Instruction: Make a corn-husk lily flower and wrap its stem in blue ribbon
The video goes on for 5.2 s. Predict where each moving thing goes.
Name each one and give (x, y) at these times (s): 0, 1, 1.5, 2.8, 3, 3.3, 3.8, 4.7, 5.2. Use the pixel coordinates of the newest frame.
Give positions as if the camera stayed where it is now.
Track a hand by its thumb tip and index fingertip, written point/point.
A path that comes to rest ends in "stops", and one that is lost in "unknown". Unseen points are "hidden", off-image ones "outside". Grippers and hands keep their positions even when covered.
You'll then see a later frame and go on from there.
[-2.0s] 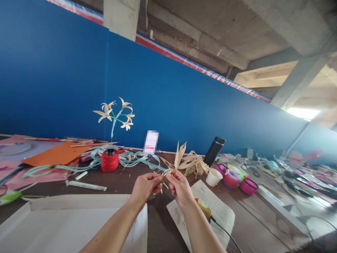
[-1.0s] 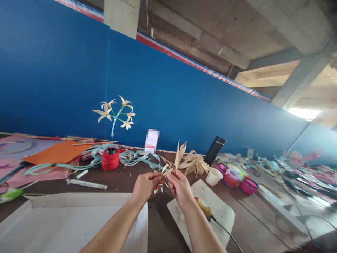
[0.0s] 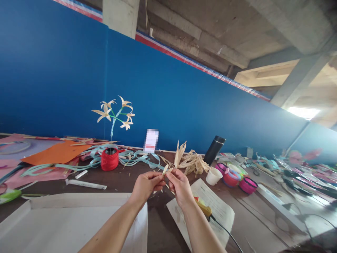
yellow hot glue gun: (203, 208) (203, 208) (203, 208) (183, 194) (179, 194) (177, 196) stops
right hand: (168, 172)/(168, 176) (172, 169)/(170, 171) (194, 183)/(192, 183) (183, 203)/(180, 197) (179, 204)/(177, 198) (178, 207)/(177, 202) stops

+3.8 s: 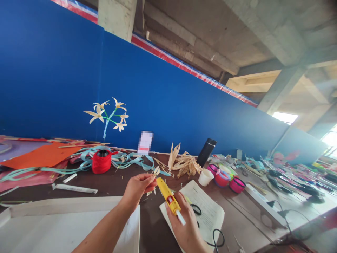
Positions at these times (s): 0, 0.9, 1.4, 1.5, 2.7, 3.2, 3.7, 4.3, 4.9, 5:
yellow hot glue gun: (168, 196) (167, 197) (167, 197) (167, 197) (167, 197) (168, 198) (182, 199) (196, 220) stops
right hand: (171, 206)/(169, 202) (171, 208)/(169, 204) (171, 207)/(169, 202) (171, 207)/(169, 202) (171, 207)/(169, 203) (170, 209)/(171, 203) (191, 210)/(187, 199) (184, 191)/(181, 185) (163, 177)/(163, 179) (162, 177)/(162, 180)

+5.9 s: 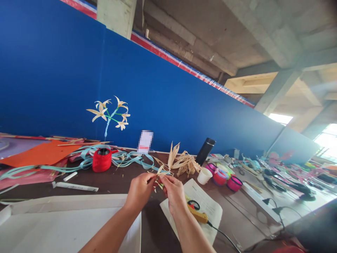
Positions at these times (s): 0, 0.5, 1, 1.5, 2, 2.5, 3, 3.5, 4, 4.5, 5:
left hand: (156, 177)/(160, 179) (156, 177)/(160, 177) (155, 177)/(160, 177) (154, 178)/(158, 181) (156, 178)/(160, 179) (153, 178)/(158, 179) (153, 178)/(155, 182) (153, 180)/(154, 182) (154, 177)/(158, 179) (157, 176)/(161, 171) (157, 175)/(161, 171)

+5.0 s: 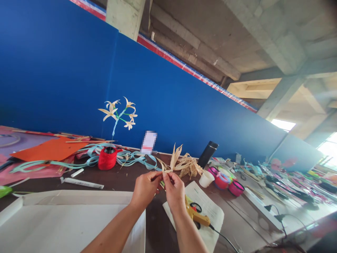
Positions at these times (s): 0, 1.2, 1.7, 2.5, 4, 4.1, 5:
right hand: (165, 173)/(162, 177) (163, 176)/(159, 177) (164, 176)/(161, 173) (176, 186)/(172, 185) (174, 182)/(178, 170) unknown

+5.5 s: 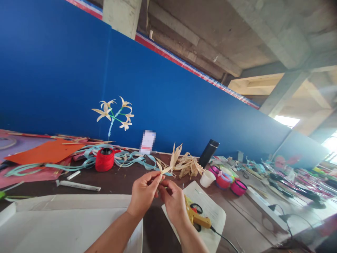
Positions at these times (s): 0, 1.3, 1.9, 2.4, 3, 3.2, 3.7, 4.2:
small corn-husk lily flower: (163, 171) (165, 173) (167, 174) (162, 171) (159, 172) (157, 171) (154, 169) (154, 169)
left hand: (163, 176)/(162, 173) (162, 178)/(164, 176) (163, 180)/(165, 177) (161, 175)/(161, 173) (159, 175)/(159, 174) (158, 174)/(158, 173) (155, 172)/(154, 170) (154, 173)/(154, 170)
right hand: (160, 185)/(156, 185) (166, 176)/(164, 174) (167, 175)/(165, 176) (170, 174)/(167, 171) (179, 191)/(176, 191) (182, 193)/(178, 193) (179, 191)/(176, 191) (163, 188)/(161, 190)

